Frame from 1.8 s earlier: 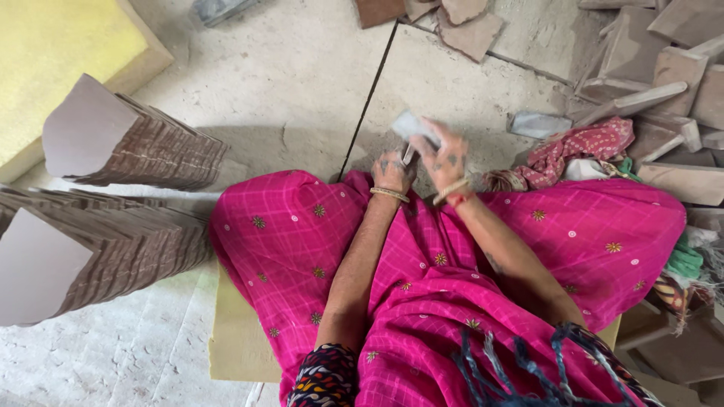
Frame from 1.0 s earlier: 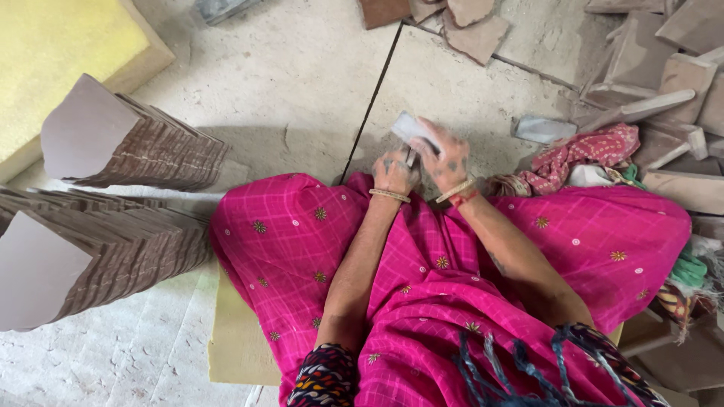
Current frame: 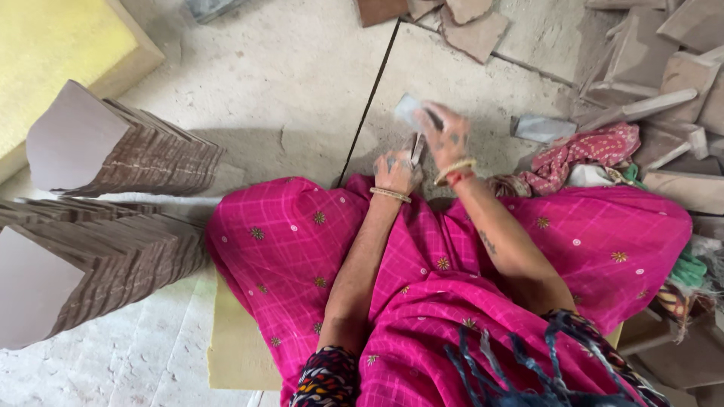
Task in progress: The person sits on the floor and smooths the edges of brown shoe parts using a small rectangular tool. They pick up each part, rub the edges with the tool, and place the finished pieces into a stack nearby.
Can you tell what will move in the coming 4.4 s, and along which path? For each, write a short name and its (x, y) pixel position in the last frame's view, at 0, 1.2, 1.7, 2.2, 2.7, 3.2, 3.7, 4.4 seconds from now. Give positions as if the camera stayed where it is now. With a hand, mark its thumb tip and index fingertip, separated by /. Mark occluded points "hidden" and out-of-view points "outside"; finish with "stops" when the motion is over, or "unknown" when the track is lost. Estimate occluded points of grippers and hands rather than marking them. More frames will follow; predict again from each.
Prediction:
grey rectangular sanding block: (415, 115) (434, 124) (427, 127) (426, 126) (419, 117) (420, 127) (409, 129) (431, 104)
left hand: (418, 168)/(410, 149) (411, 155)/(404, 139) (400, 158)/(407, 140) (407, 160)/(406, 136) (403, 165)/(410, 140) (407, 166)/(407, 143) (418, 161)/(413, 144) (417, 167)/(413, 149)
right hand: (419, 112)/(426, 103) (433, 133)/(443, 121) (430, 129)/(432, 121) (423, 126)/(427, 113) (418, 129)/(425, 115) (419, 132)/(422, 113) (411, 129)/(416, 112) (430, 116)/(439, 95)

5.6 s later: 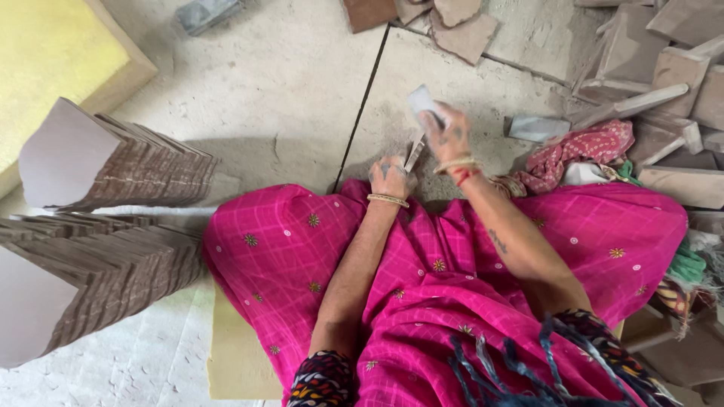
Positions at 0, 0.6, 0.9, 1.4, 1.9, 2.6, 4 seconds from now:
grey rectangular sanding block: (428, 109) (410, 126) (413, 121) (417, 122) (408, 129) (388, 141) (412, 135)
brown shield-shaped flat piece: (415, 151) (403, 161) (412, 153) (407, 155) (405, 159) (391, 165) (401, 159)
left hand: (412, 170)/(410, 155) (409, 183)/(407, 146) (415, 169)/(412, 139) (407, 172)/(408, 153) (409, 171)/(405, 158) (403, 176)/(409, 159) (406, 173)/(417, 151)
right hand: (419, 114)/(427, 104) (408, 129)/(420, 116) (414, 119)/(418, 112) (413, 123)/(417, 115) (411, 128)/(413, 120) (391, 141)/(397, 127) (413, 135)/(420, 124)

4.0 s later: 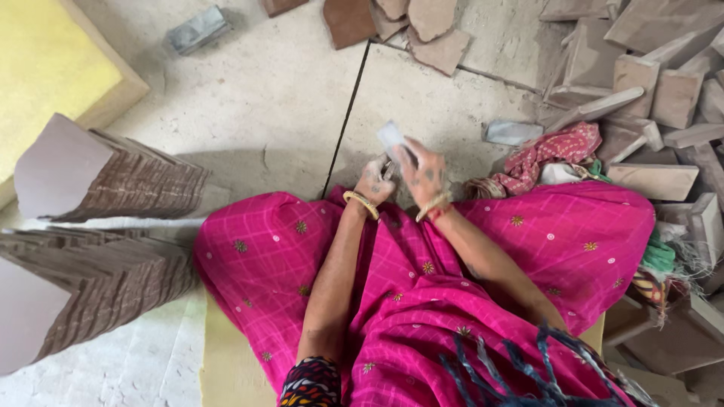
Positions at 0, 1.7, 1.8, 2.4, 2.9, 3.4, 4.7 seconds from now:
grey rectangular sanding block: (397, 145) (395, 126) (386, 133) (361, 152) (361, 158) (367, 155) (421, 146)
brown shield-shaped flat piece: (388, 168) (387, 166) (380, 168) (358, 180) (358, 187) (362, 180) (387, 165)
left hand: (393, 181)/(403, 160) (391, 161)/(388, 140) (386, 168)/(386, 145) (380, 173)/(375, 153) (376, 186)/(368, 176) (383, 178)/(375, 173) (394, 175)/(402, 158)
right hand: (398, 144)/(404, 134) (391, 133)/(395, 129) (387, 130)/(391, 128) (361, 146)/(363, 145) (365, 144)/(369, 147) (375, 154)/(376, 149) (424, 148)/(422, 151)

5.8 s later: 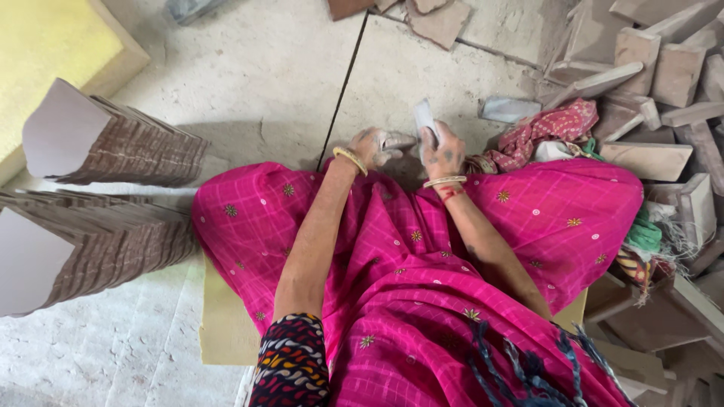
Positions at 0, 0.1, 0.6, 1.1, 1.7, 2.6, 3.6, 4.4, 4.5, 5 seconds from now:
grey rectangular sanding block: (427, 123) (429, 130) (418, 134) (415, 134) (404, 120) (407, 129) (399, 130) (416, 122) (423, 124) (398, 125)
brown shield-shaped flat piece: (397, 142) (396, 144) (394, 143) (396, 144) (393, 145) (392, 147) (389, 161) (389, 148) (383, 142) (395, 153)
left hand: (402, 157)/(413, 143) (400, 158)/(412, 143) (393, 155)/(400, 142) (394, 159)/(405, 139) (390, 159)/(400, 142) (391, 158)/(393, 141) (394, 169)/(392, 160) (390, 154)/(390, 140) (392, 148)/(392, 131) (401, 168)/(399, 148)
right hand: (423, 131)/(428, 129) (426, 132)/(429, 132) (416, 135)/(419, 133) (415, 136)/(419, 129) (405, 128)/(409, 120) (408, 130)/(412, 128) (403, 131)/(407, 130) (414, 115)/(417, 119) (422, 113)/(420, 122) (399, 135)/(403, 126)

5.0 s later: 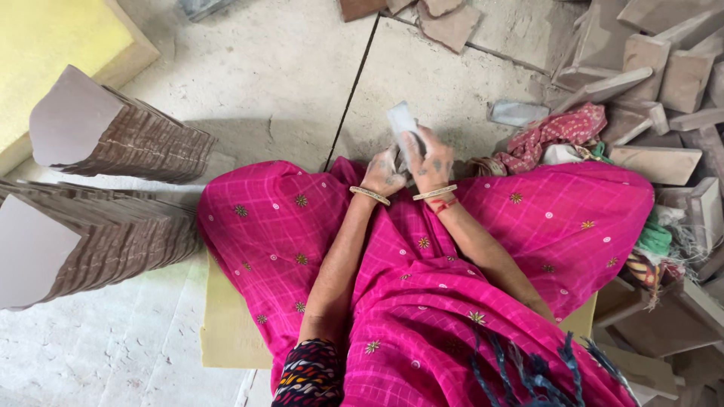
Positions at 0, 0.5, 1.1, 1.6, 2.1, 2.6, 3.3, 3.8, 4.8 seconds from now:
grey rectangular sanding block: (405, 128) (392, 127) (411, 123) (401, 136) (438, 116) (400, 126) (399, 118) (394, 128) (422, 126)
brown shield-shaped flat piece: (400, 156) (398, 158) (405, 157) (402, 165) (403, 143) (393, 152) (394, 149) (393, 155) (372, 130)
left hand: (406, 171)/(404, 151) (401, 168)/(402, 146) (401, 173)/(406, 143) (407, 173)/(408, 150) (401, 161)/(401, 132) (393, 164)/(400, 137) (393, 161)/(400, 130) (412, 165)/(405, 140) (341, 124)/(361, 103)
right hand: (406, 137)/(410, 128) (395, 124)/(399, 123) (409, 124)/(416, 121) (405, 134)/(412, 125) (439, 114)/(439, 115) (406, 127)/(412, 116) (404, 112)/(408, 106) (401, 129)/(401, 130) (420, 135)/(425, 129)

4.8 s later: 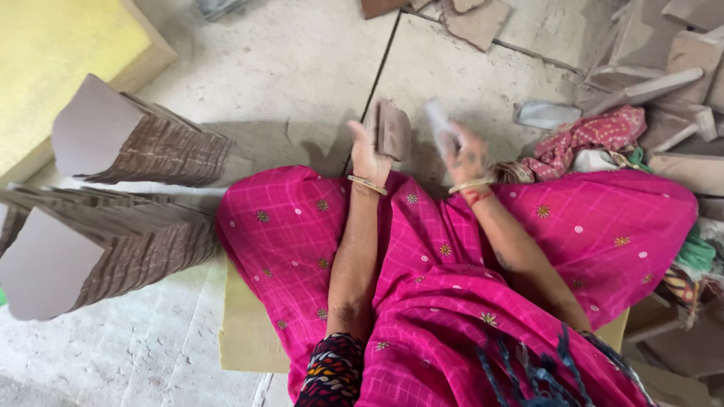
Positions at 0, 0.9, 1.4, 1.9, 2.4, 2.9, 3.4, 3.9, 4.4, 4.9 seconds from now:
grey rectangular sanding block: (442, 125) (361, 141) (371, 127) (355, 146) (374, 110) (369, 121) (367, 146) (375, 95) (366, 135) (364, 142)
brown shield-shaped flat piece: (390, 130) (402, 130) (399, 130) (406, 131) (382, 140) (383, 136) (382, 124) (384, 138) (375, 118) (374, 120)
left hand: (358, 124)/(379, 102) (357, 127)/(375, 108) (352, 124)/(381, 104) (348, 136)/(383, 106) (353, 135)/(379, 111) (348, 131)/(374, 105) (341, 134)/(375, 97) (357, 135)/(385, 110) (337, 137)/(374, 98) (334, 141)/(366, 95)
right hand: (440, 135)/(444, 128) (364, 171)/(371, 126) (371, 166)/(380, 112) (363, 179)/(364, 124) (366, 156)/(382, 106) (366, 159)/(382, 105) (365, 167)/(381, 112) (369, 144)/(387, 95) (364, 163)/(379, 112) (369, 169)/(383, 116)

